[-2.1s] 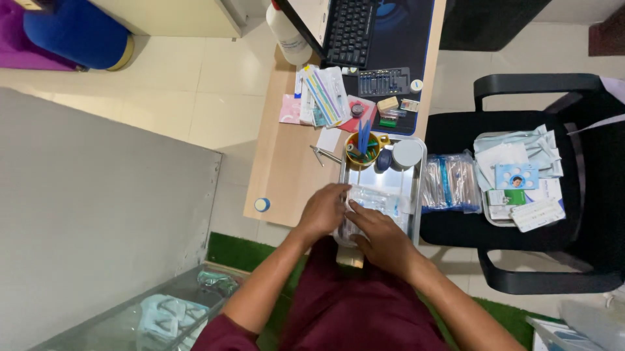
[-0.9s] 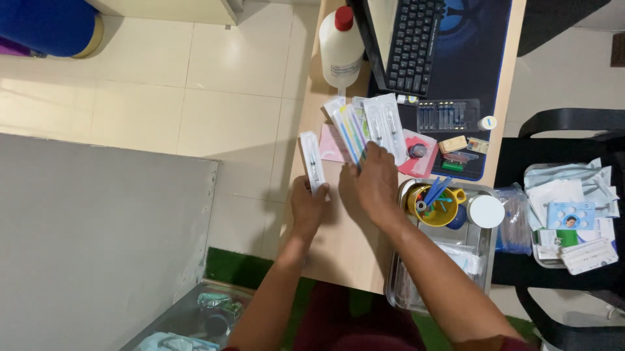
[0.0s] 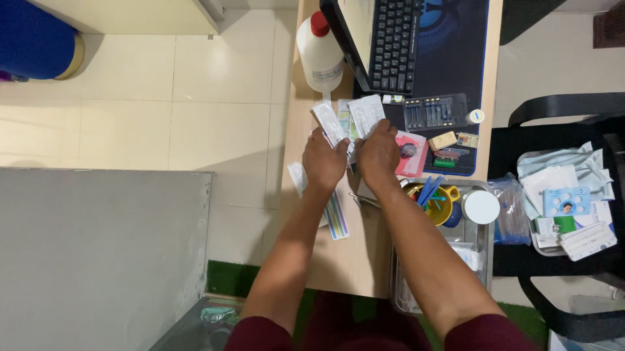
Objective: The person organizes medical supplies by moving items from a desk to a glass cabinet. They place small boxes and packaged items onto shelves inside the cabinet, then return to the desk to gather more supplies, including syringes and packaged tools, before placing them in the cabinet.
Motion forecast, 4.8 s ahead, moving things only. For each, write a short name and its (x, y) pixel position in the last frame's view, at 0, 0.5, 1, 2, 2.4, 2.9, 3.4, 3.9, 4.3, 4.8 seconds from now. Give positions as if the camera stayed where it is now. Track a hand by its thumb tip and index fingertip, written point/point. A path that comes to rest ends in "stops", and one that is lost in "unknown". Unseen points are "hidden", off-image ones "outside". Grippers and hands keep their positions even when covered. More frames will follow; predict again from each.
single wrapped syringe pack: (329, 124) (300, 159) (292, 193) hidden hidden hidden hidden hidden hidden hidden
double wrapped syringe pack: (368, 117) (347, 151) (326, 197) (341, 189) stops
DonDent articulating paper booklet: (327, 97) (327, 97) (327, 97) (314, 104) (312, 110) (329, 195) outside hidden outside outside
small clear compartment box: (346, 117) (346, 117) (346, 117) (352, 116) (346, 131) (351, 155) (365, 153) stops
left hand: (346, 141)/(323, 129) (321, 169)/(305, 154) (315, 206)/(295, 185) (329, 127)/(314, 115) (315, 129)/(310, 120) (340, 184)/(337, 186) (410, 255)/(398, 215) (441, 288)/(443, 259) (445, 296)/(446, 270) (449, 300)/(450, 273)
right hand: (357, 142)/(381, 128) (348, 173)/(370, 153) (333, 190)/(344, 180) (337, 140)/(370, 120) (338, 159)/(376, 123) (351, 180)/(355, 169) (468, 238)/(454, 230) (546, 284)/(527, 268) (553, 296)/(535, 280) (558, 293)/(548, 278)

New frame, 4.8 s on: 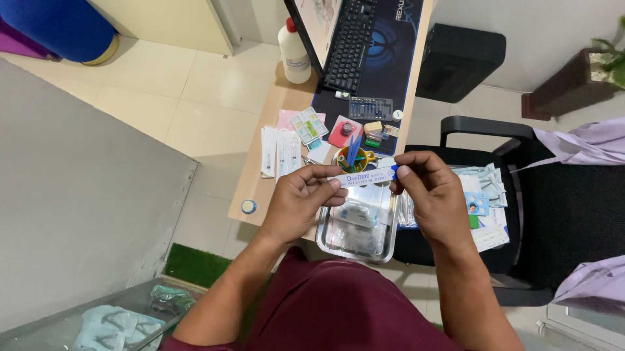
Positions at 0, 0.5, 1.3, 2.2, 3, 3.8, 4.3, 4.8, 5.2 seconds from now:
DonDent articulating paper booklet: (364, 178) (359, 182) (377, 169) (342, 186) (378, 212) (375, 216) (356, 246) (338, 222) (303, 236)
left hand: (335, 183)/(341, 171) (340, 185)/(345, 171) (332, 179)/(336, 170) (339, 187)/(348, 169) (351, 226)/(357, 200) (349, 230)/(357, 206) (353, 239)/(365, 222) (334, 250)/(342, 247) (308, 231)/(318, 223)
right hand: (400, 169)/(396, 162) (369, 195)/(369, 172) (417, 157)/(404, 150) (356, 195)/(362, 184) (425, 214)/(420, 197) (423, 219)/(417, 201) (387, 222)/(378, 210) (348, 199)/(349, 191) (309, 212)/(310, 208)

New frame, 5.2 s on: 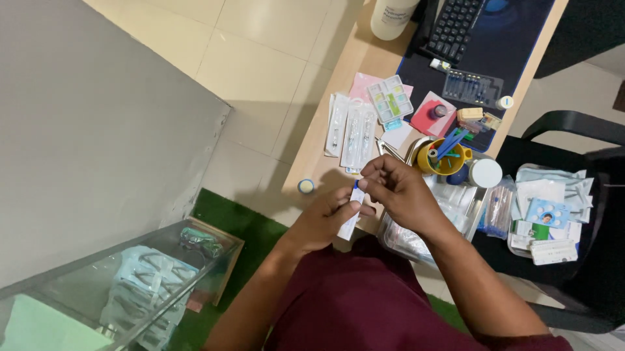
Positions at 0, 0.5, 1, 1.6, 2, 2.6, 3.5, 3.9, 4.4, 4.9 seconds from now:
single wrapped syringe pack: (336, 125) (336, 125) (336, 125) (336, 125) (336, 125) (336, 125) (336, 125) (323, 120) (313, 115) (306, 112)
single wrapped syringe pack: hidden hidden hidden hidden hidden hidden (328, 119) (340, 146) (319, 137) (247, 157)
double wrapped syringe pack: (358, 135) (342, 128) (342, 130) (356, 124) (357, 127) (322, 144) (242, 151) (291, 131) (293, 124) (225, 154)
DonDent articulating paper booklet: (353, 210) (313, 169) (296, 145) (331, 133) (330, 138) hidden hidden hidden hidden hidden
left hand: (358, 205)/(368, 195) (315, 172)/(325, 164) (302, 151)/(307, 145) (350, 150)/(349, 123) (350, 154)/(345, 121) (334, 165)/(334, 148) (262, 167)/(264, 157) (311, 149)/(315, 137) (325, 155)/(329, 145) (258, 171)/(258, 164)
right hand: (363, 184)/(364, 178) (346, 147)/(360, 144) (349, 148)/(353, 145) (366, 163)/(366, 147) (370, 165)/(364, 148) (340, 176)/(335, 167) (326, 137)/(337, 135) (346, 162)/(340, 154) (334, 158)/(340, 153) (307, 142)/(321, 140)

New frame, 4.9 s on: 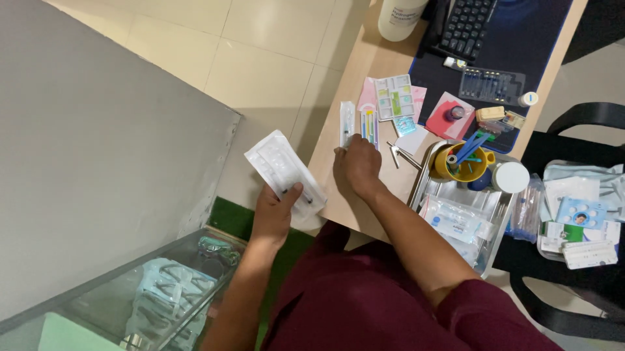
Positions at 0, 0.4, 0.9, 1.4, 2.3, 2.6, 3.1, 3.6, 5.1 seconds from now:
single wrapped syringe pack: (347, 125) (356, 137) (448, 204) (475, 236) (486, 253) (512, 286) outside outside outside
single wrapped syringe pack: (286, 172) (293, 169) (386, 185) (385, 197) (399, 192) (422, 218) hidden hidden hidden
double wrapped syringe pack: (276, 175) (283, 172) (367, 172) (414, 191) (424, 190) (437, 225) (401, 306) outside outside
left hand: (298, 185)/(297, 178) (305, 180)/(301, 171) (403, 225)/(400, 196) (403, 244)/(407, 209) (400, 191)/(410, 182) (429, 226)/(436, 206) (443, 327)/(409, 293) outside outside
right hand: (340, 151)/(353, 148) (347, 160)/(361, 168) (400, 236)/(410, 218) (456, 188)/(448, 180) (458, 207)/(453, 199) (459, 222)/(473, 210) (413, 297)/(422, 280) outside outside

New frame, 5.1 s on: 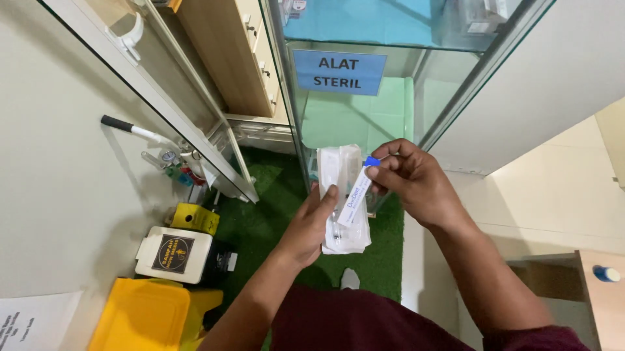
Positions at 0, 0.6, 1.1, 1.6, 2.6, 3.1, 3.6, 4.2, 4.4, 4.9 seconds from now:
single wrapped syringe pack: (354, 200) (287, 165) (276, 137) (289, 96) (242, 117) (316, 104) (371, 107) (360, 109) (353, 88) (340, 59)
single wrapped syringe pack: hidden hidden hidden hidden hidden (297, 83) (346, 86) (339, 89) (329, 71) (318, 45)
double wrapped syringe pack: (342, 198) (274, 159) (264, 133) (277, 91) (232, 111) (305, 95) (356, 98) (348, 103) (341, 83) (328, 58)
DonDent articulating paper booklet: (357, 192) (280, 147) (272, 121) (284, 72) (246, 93) (316, 83) (370, 84) (359, 90) (350, 69) (338, 37)
glass cabinet door with blue signs: (376, 83) (376, 83) (376, 83) (403, 27) (447, 90) (555, 207) stops
left hand: (334, 189)/(351, 179) (277, 160)/(287, 150) (267, 133)/(278, 128) (279, 86)/(291, 81) (233, 107)/(251, 105) (306, 99)/(320, 94) (363, 105)/(368, 87) (356, 107)/(359, 89) (344, 86)/(351, 72) (336, 72)/(339, 47)
right hand: (373, 171)/(373, 163) (295, 124)/(299, 117) outside outside outside unknown

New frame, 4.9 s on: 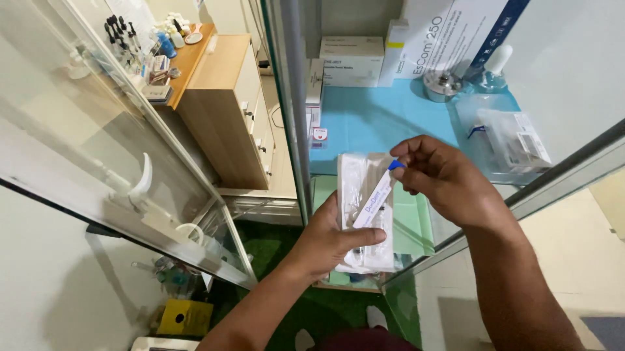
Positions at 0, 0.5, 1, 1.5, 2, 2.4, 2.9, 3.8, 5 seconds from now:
single wrapped syringe pack: (379, 214) (371, 198) (365, 202) (362, 207) (364, 208) (368, 208) (367, 189) (407, 104) hidden
single wrapped syringe pack: (352, 197) (345, 192) (341, 197) (337, 202) (340, 201) (343, 201) (339, 185) (346, 182) (374, 86)
double wrapped syringe pack: (365, 212) (357, 201) (353, 205) (349, 210) (352, 211) (355, 211) (351, 194) (362, 190) (407, 103)
DonDent articulating paper booklet: (378, 197) (386, 183) (400, 171) (353, 40) (338, 48) (339, 48) (349, 45) stops
left hand: (380, 235)/(373, 194) (374, 221)/(363, 182) (369, 224)/(357, 187) (365, 231)/(353, 191) (368, 230)/(355, 192) (372, 230)/(359, 191) (372, 215)/(356, 180) (379, 208)/(361, 174) (397, 104)/(397, 100)
right hand: (397, 175)/(396, 164) (394, 153)/(385, 144) (410, 142)/(398, 138) (390, 34)/(391, 26) (365, 43)/(363, 45) (368, 63)/(353, 55) (374, 141)/(379, 128) (410, 108)/(416, 104) (421, 120)/(426, 106)

